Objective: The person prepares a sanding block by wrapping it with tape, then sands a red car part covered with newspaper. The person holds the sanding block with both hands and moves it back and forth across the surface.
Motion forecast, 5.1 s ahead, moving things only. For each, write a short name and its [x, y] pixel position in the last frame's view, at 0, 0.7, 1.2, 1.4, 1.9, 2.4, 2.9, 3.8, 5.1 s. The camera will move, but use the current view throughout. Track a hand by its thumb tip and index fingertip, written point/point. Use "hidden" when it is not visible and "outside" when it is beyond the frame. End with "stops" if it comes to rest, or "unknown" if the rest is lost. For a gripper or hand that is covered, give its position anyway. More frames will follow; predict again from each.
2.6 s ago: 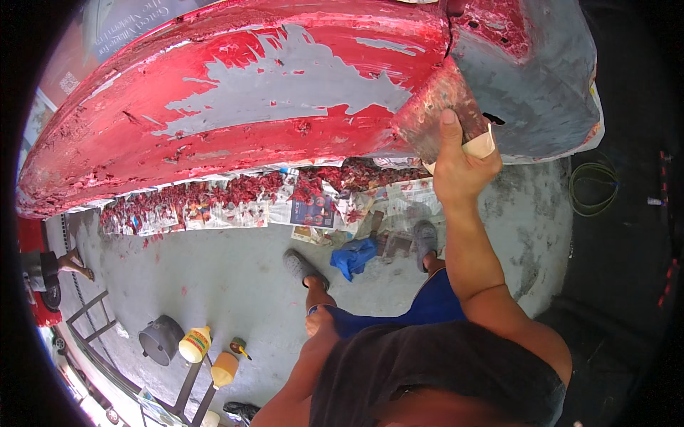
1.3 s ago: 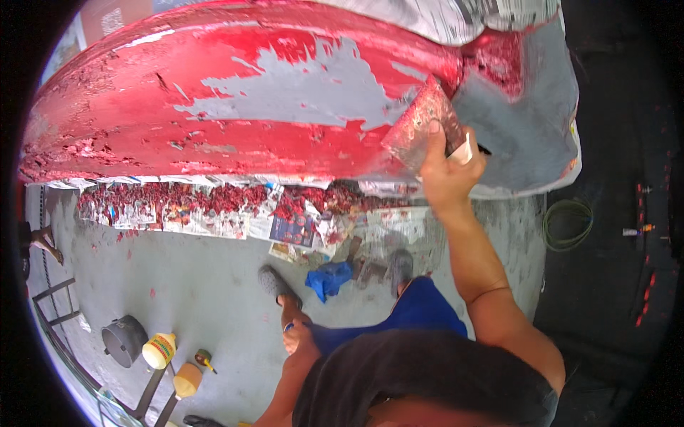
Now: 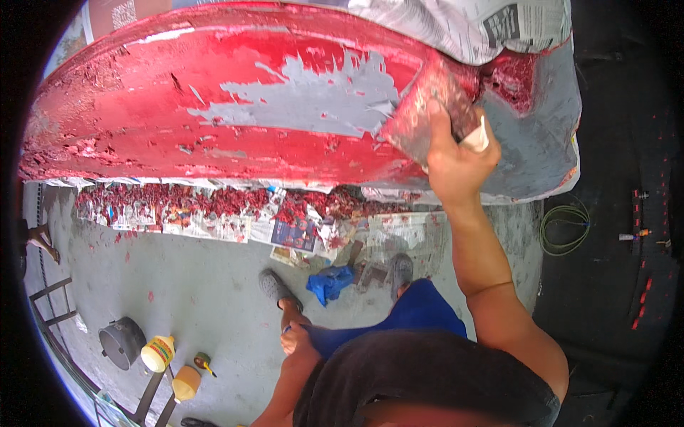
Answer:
paint-stained metal scraper: [429, 112] [405, 86] [384, 80] [367, 76] [386, 103] [358, 80] [371, 68] [359, 74] [332, 80]
left hand: [297, 316]/[289, 333] [303, 315]/[292, 332] [298, 312]/[286, 329] [295, 318]/[286, 334] [291, 307]/[277, 319] [289, 307]/[277, 320] [286, 307]/[275, 320] [280, 306]/[272, 321] [280, 304]/[270, 321]
right hand: [437, 111]/[441, 122] [413, 99]/[424, 108] [384, 89]/[399, 99] [369, 81]/[384, 87] [379, 89]/[395, 100] [364, 86]/[378, 96] [371, 76]/[387, 89] [368, 72]/[378, 76] [331, 61]/[348, 63]

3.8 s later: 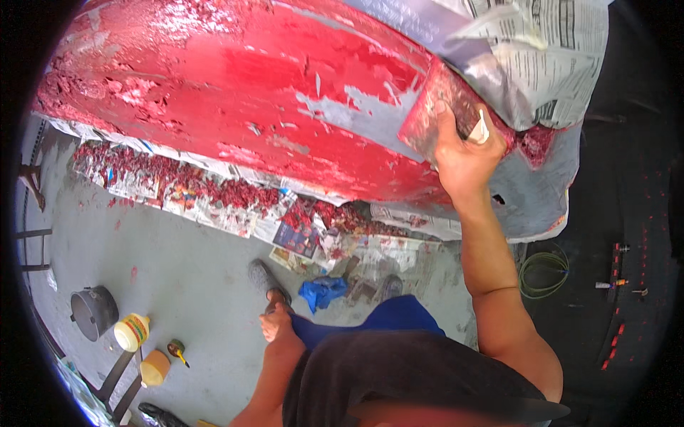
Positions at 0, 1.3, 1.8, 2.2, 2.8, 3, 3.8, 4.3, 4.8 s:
paint-stained metal scraper: [442, 116] [427, 116] [407, 84] [402, 110] [376, 79] [395, 96] [359, 77] [403, 125] [379, 111]
right hand: [451, 117]/[455, 122] [432, 102]/[442, 107] [417, 88]/[425, 83] [394, 76]/[402, 79] [378, 64]/[388, 59] [375, 64]/[393, 66] [364, 69]/[378, 53] [404, 123]/[409, 123] [378, 111]/[385, 110]

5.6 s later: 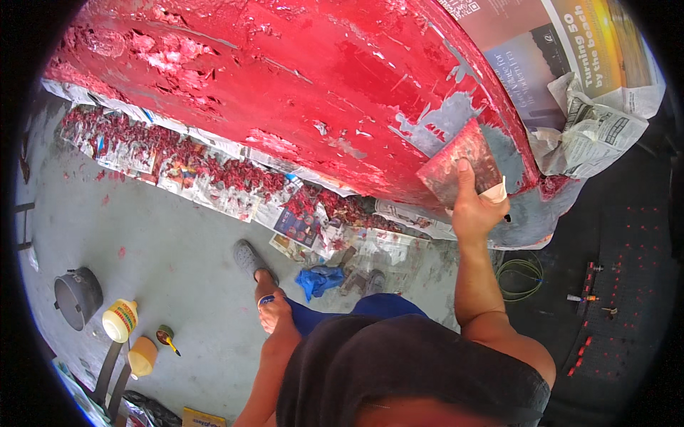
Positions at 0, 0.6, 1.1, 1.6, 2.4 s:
paint-stained metal scraper: [463, 167] [433, 145] [443, 132] [434, 135] [458, 123]
right hand: [460, 150]/[465, 142] [439, 129]/[442, 134] [441, 115]/[448, 112] [430, 109]/[437, 113] [462, 130]/[466, 123]

